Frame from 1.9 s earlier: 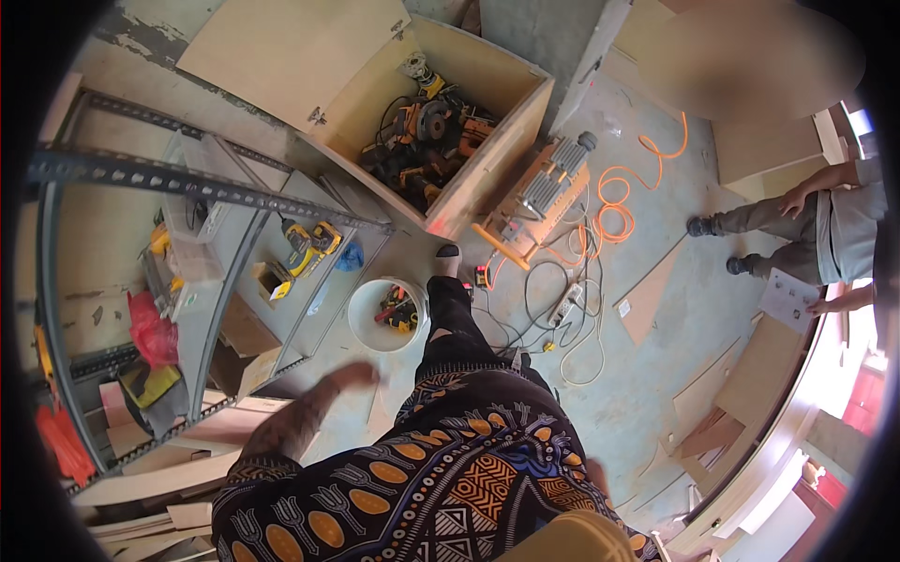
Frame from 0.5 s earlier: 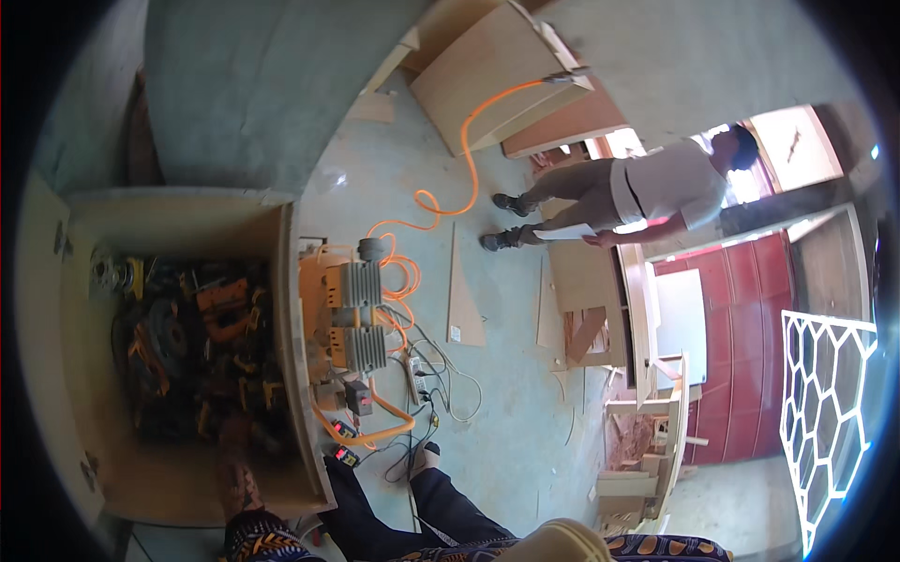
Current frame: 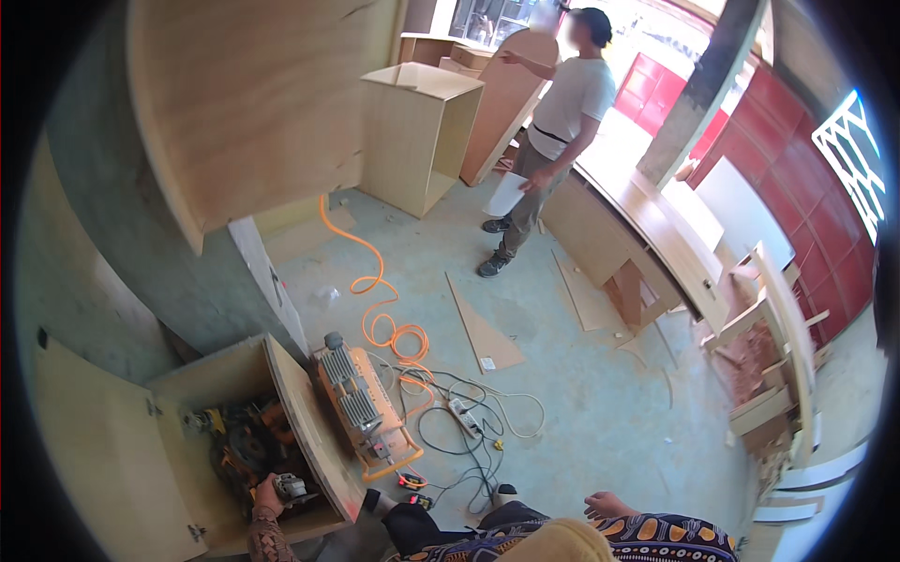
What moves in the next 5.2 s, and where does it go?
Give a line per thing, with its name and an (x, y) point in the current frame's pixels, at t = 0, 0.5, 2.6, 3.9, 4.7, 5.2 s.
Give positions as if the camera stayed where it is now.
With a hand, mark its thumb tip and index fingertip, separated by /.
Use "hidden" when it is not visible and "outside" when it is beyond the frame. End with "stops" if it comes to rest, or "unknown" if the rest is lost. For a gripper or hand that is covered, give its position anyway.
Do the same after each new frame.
yellow and black cordless angle grinder: (280, 490) (406, 485) (625, 437) (696, 413) (759, 344) (788, 337)
long wood-grain laminate sheet: (790, 330) (790, 330) (790, 330) (790, 330) (790, 330) (799, 358)
left hand: (291, 499)/(280, 479) (438, 494)/(408, 445) (628, 426)/(624, 447) (705, 421)/(692, 426) (761, 351)/(757, 346) (789, 343)/(786, 340)
right hand: (583, 498)/(583, 502) (596, 461)/(594, 466) unknown

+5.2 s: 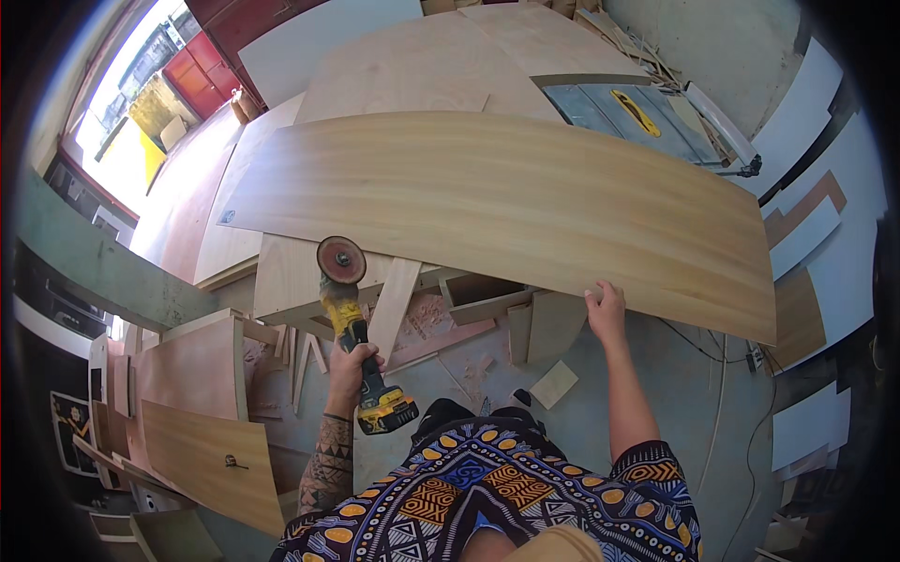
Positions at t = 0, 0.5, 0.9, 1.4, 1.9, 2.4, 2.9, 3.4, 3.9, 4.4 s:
yellow and black cordless angle grinder: (353, 334) (419, 180) (448, 137) (456, 134) stops
long wood-grain laminate sheet: (506, 194) (505, 205) (507, 222) (498, 230) (487, 205) stops
left hand: (369, 346)/(362, 338) (430, 188)/(422, 182) (457, 140)/(450, 135) (465, 134)/(458, 131) stops
right hand: (590, 291)/(599, 281) (614, 316)/(640, 323) (618, 306)/(623, 311) (618, 304)/(651, 316) (469, 177)/(487, 159) (454, 172)/(470, 153) stops

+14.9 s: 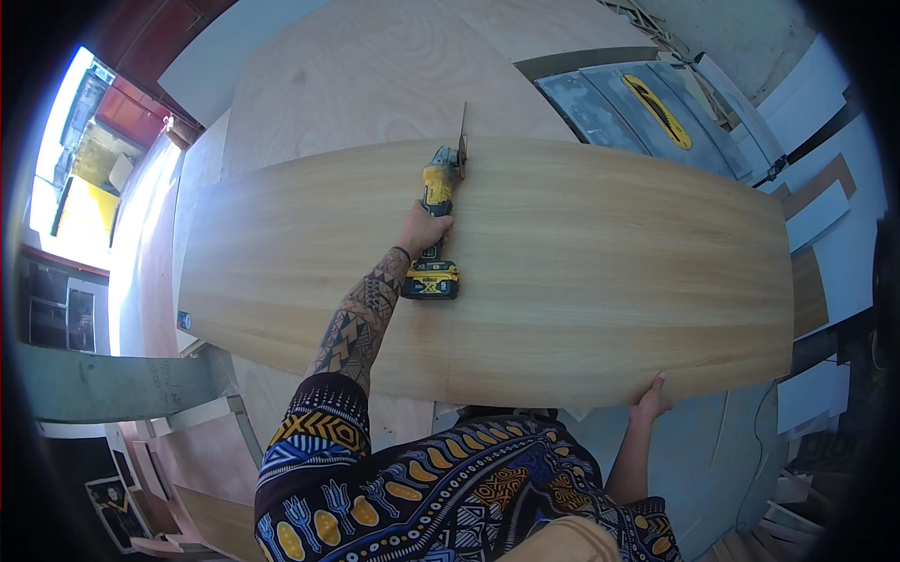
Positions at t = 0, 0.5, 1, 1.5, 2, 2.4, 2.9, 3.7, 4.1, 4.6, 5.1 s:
long wood-grain laminate sheet: (484, 271) (489, 265) (498, 266) (502, 267) (502, 266) (501, 264) (504, 263) (502, 259) stops
right hand: (662, 371)/(668, 392) (662, 370)/(670, 391) (661, 371)/(668, 390) (661, 369)/(669, 388) (662, 366)/(670, 385) (663, 363)/(671, 383) (664, 362)/(671, 382) (663, 359)/(671, 379) (665, 356)/(672, 375) stops

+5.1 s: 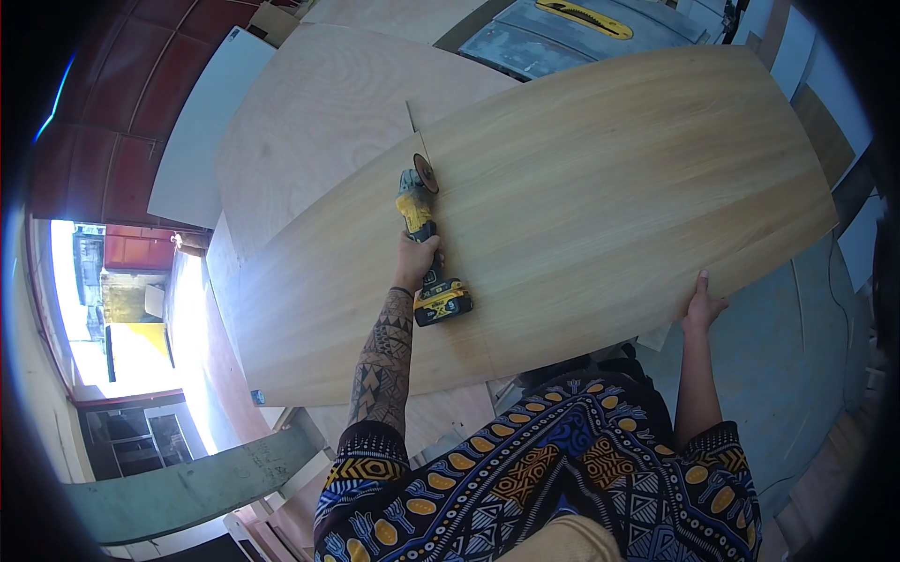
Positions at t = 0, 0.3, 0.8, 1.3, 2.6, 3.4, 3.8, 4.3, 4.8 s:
yellow and black cordless angle grinder: (423, 239) (422, 239) (420, 240) (421, 241) (424, 242) (435, 236) (434, 242) (441, 244) (442, 247)

